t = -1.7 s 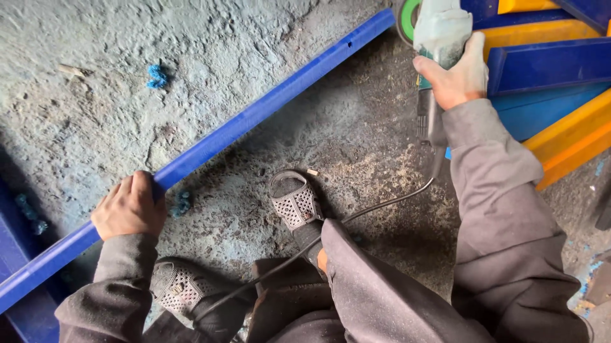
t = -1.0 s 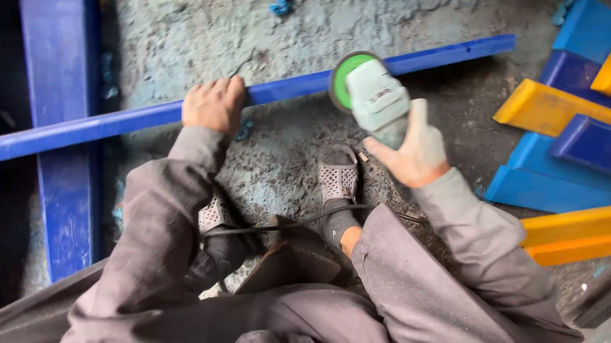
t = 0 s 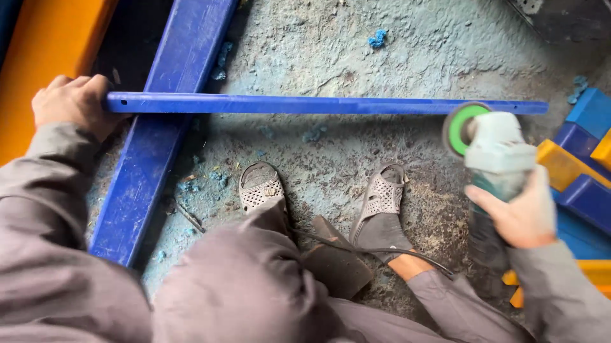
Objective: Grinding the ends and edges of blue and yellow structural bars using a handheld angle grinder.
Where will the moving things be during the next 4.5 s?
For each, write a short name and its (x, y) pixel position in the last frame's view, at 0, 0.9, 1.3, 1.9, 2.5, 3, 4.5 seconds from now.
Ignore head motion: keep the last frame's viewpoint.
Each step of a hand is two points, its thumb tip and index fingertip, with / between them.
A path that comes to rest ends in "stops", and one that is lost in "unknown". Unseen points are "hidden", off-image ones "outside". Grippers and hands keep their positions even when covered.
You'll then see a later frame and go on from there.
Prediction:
angle grinder: (498, 171) (179, 116) (252, 120) (374, 110) (140, 110) (390, 112) (169, 128)
smooth dark blue bar: (310, 105) (277, 96) (294, 94) (289, 82) (271, 85) (281, 82) (248, 99)
left hand: (129, 113)/(102, 102) (115, 110)/(101, 99) (116, 107)/(104, 95) (122, 99)/(99, 85) (106, 102)/(99, 92) (126, 102)/(108, 92) (99, 104)/(98, 100)
right hand: (470, 190)/(515, 169) (179, 147)/(197, 100) (244, 151)/(270, 110) (351, 130)/(393, 106) (150, 141)/(163, 91) (367, 131)/(407, 111) (172, 159)/(187, 115)

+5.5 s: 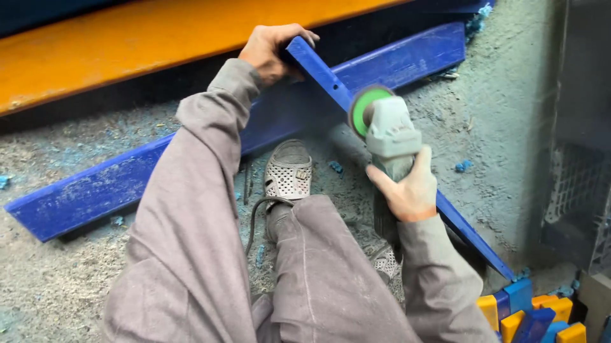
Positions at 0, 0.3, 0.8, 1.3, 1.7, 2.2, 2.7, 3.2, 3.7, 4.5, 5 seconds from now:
angle grinder: (392, 152) (337, 90) (387, 155) (360, 123) (364, 124) (418, 195) (349, 128) (434, 257) (451, 269) (436, 273) (420, 247)
smooth dark blue bar: (425, 186) (433, 183) (345, 93) (311, 64) (430, 189) (387, 139) (396, 161) (408, 164) (467, 248) stops
left hand: (301, 78)/(310, 43) (292, 68)/(302, 40) (290, 80)/(303, 44) (288, 77)/(304, 47) (294, 76)/(308, 47) (298, 76)/(311, 47) (298, 64)/(314, 37) (313, 62)/(324, 30) (466, 260)/(499, 227) (443, 324)/(418, 301) (413, 286)/(401, 270)
right hand: (371, 167)/(408, 150) (310, 119)/(354, 88) (356, 170)/(391, 145) (328, 139)/(369, 109) (340, 144)/(382, 115) (396, 205)/(434, 196) (347, 154)/(392, 132) (442, 265)/(458, 272) (490, 312)/(478, 287) (445, 277)/(427, 257) (423, 256)/(403, 241)

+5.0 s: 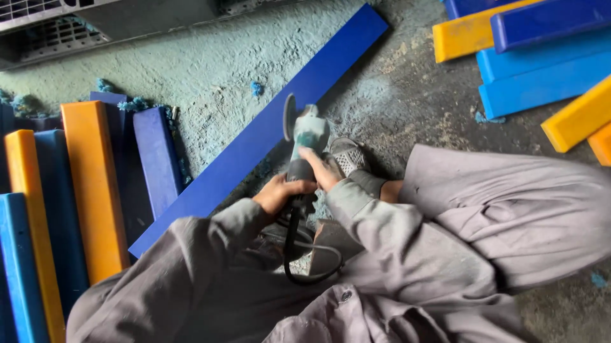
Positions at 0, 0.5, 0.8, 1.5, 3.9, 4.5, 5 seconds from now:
angle grinder: (305, 145) (341, 144) (353, 112) (359, 105) (352, 90) stops
smooth dark blue bar: (260, 135) (260, 135) (260, 135) (260, 135) (390, 147) (383, 155) (435, 86)
left hand: (309, 186)/(312, 182) (334, 185)/(316, 161) (343, 157)/(327, 130) (352, 155)/(332, 125) (299, 215)/(296, 188) unknown
right hand: (304, 150)/(310, 155) (405, 207)/(397, 150) (437, 215)/(431, 165) (431, 250)/(414, 196) (442, 139)/(405, 129) (442, 132)/(423, 127) (539, 38)/(532, 25)

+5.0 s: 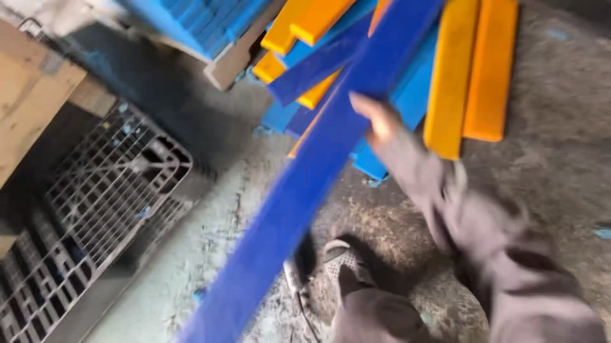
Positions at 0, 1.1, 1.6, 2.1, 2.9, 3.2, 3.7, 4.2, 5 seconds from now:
smooth dark blue bar: (320, 157) (371, 69) (371, 69) (371, 69) (371, 69) (371, 69) (343, 54) (370, 63) (441, 15)
black bar: (584, 11) (584, 11) (584, 11) hidden hidden hidden hidden (568, 40) (364, 83)
right hand: (354, 90)/(347, 81) (330, 176)/(328, 167) (336, 168)/(346, 161) (334, 135)/(344, 132) (465, 119)/(466, 122) (503, 53)/(509, 52) unknown

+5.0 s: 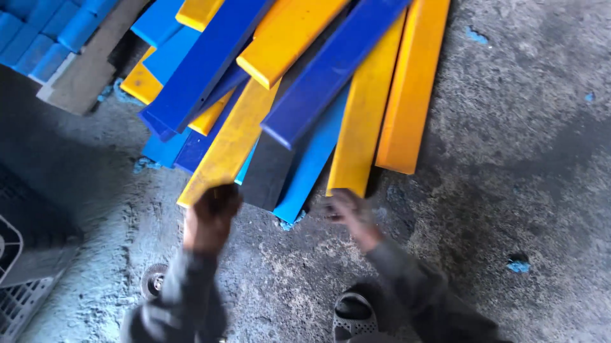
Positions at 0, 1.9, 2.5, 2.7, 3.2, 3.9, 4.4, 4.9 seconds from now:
left hand: (235, 204)/(230, 192) outside outside outside outside outside unknown

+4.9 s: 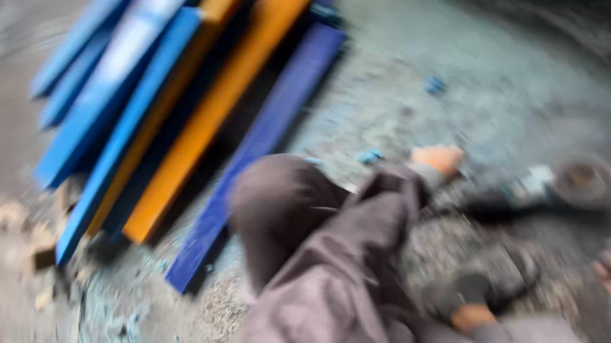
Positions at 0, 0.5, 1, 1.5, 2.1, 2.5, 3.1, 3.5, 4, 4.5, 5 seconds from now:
angle grinder: (530, 191) (518, 172) (505, 175) (592, 225) (535, 295) (516, 312) (501, 319) (515, 312) (578, 280) (573, 274) (581, 259)
scuffed dark blue bar: (253, 152) (253, 152) (253, 152) (253, 152) (253, 152) (253, 152) (238, 111) (253, 113) (358, 162) (394, 178) (364, 128)
left hand: (460, 172)/(456, 160) (467, 207)/(462, 173) (456, 212)/(458, 179) (521, 253)/(539, 219) (456, 297)/(511, 299) (220, 25)/outside (240, 140)/(218, 110) (243, 142)/(233, 109) (330, 190)/(340, 168) (352, 198)/(368, 164) (347, 143)/(370, 127)
right hand: outside (542, 234)/(526, 227) (504, 243)/(491, 239) (565, 263)/(546, 253) (552, 321)/(532, 293) (538, 303)/(528, 296) (512, 313)/(520, 307) (515, 312)/(520, 304) (551, 285)/(551, 272) (557, 278)/(555, 261) (562, 264)/(569, 247)

